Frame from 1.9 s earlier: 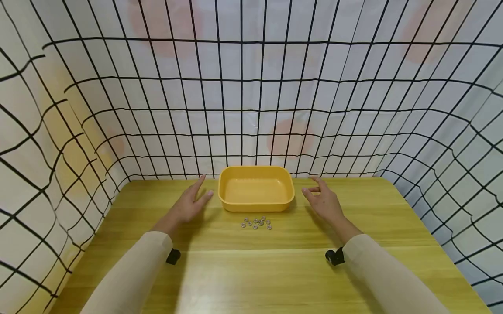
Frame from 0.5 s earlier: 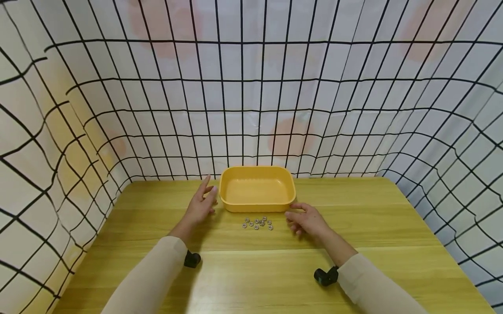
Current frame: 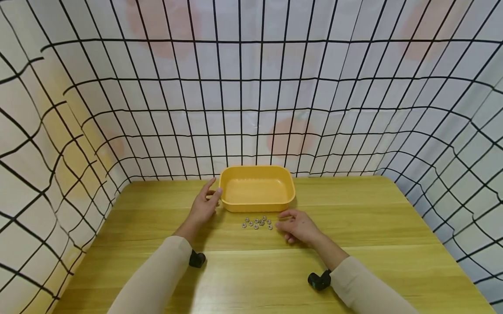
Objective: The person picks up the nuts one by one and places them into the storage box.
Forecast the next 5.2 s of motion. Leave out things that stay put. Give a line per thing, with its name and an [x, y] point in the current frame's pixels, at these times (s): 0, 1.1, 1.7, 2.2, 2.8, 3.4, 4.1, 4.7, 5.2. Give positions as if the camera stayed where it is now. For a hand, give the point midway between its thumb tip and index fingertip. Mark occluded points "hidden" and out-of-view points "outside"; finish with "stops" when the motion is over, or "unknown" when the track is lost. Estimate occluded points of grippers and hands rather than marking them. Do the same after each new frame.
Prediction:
small silver hex nut: [270, 228] [270, 228] [270, 228] [270, 229] [270, 228] [270, 227] [268, 224] [266, 218] [265, 209]
right hand: [280, 221] [273, 228] [271, 229] [271, 230] [272, 232] [271, 232] [269, 228] [269, 220] [268, 211]

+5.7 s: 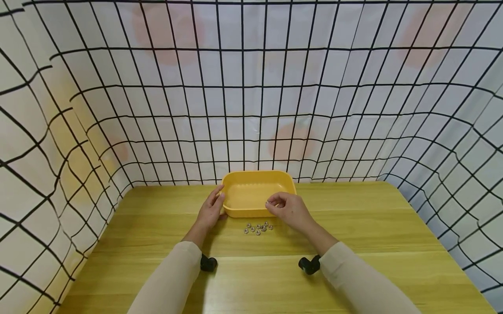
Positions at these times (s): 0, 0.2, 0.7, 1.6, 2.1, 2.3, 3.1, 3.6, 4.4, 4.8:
small silver hex nut: [266, 203] [265, 200] [262, 190] [258, 185] [257, 188] [257, 189] [257, 190] [257, 190] [258, 206] [258, 206]
right hand: [270, 205] [268, 201] [265, 191] [260, 186] [260, 189] [260, 190] [260, 190] [260, 190] [261, 189] [261, 186]

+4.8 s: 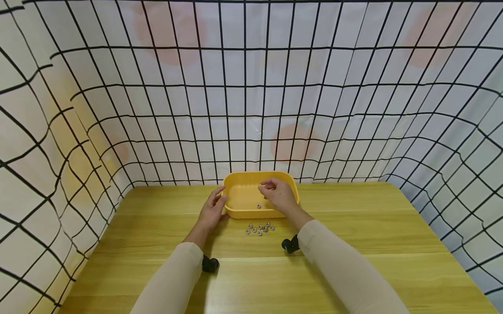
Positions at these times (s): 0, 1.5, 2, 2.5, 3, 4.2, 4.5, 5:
right hand: [263, 186] [264, 199] [271, 212] [276, 220] [279, 226] [275, 229] stops

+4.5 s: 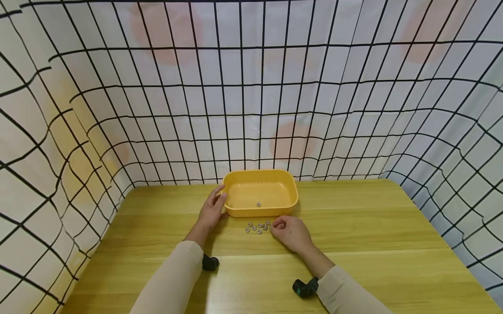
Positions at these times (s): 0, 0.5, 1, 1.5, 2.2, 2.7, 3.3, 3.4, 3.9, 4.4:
small silver hex nut: [272, 226] [271, 225] [270, 223] [268, 218] [267, 206] [267, 201] [267, 190] [267, 189] [265, 185] [264, 184]
right hand: [275, 227] [273, 227] [271, 226] [272, 219] [271, 209] [271, 202] [270, 192] [270, 191] [269, 186] [268, 184]

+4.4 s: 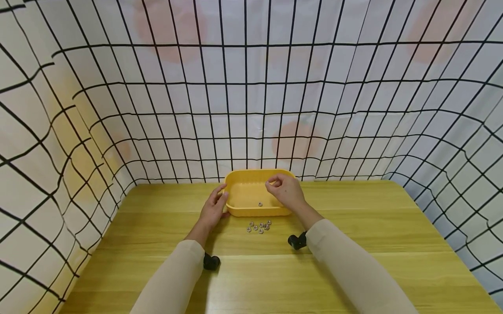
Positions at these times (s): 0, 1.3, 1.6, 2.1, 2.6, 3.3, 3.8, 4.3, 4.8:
small silver hex nut: [266, 183] [265, 185] [269, 196] stops
right hand: [270, 184] [269, 186] [269, 186] [269, 185] [269, 185] [268, 183] [265, 186] [261, 192] [261, 200]

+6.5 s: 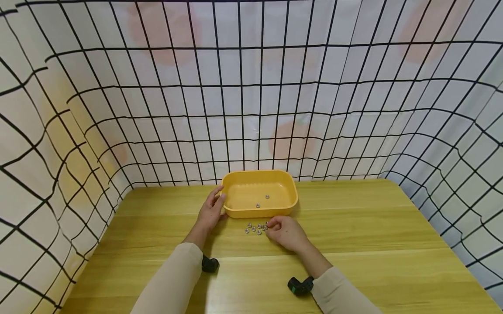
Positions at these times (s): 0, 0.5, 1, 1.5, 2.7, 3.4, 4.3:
small silver hex nut: [265, 229] [265, 229] [264, 228] [264, 228] [265, 222] [267, 207] [266, 196]
right hand: [269, 230] [266, 230] [265, 230] [265, 231] [267, 223] [270, 211] [269, 198]

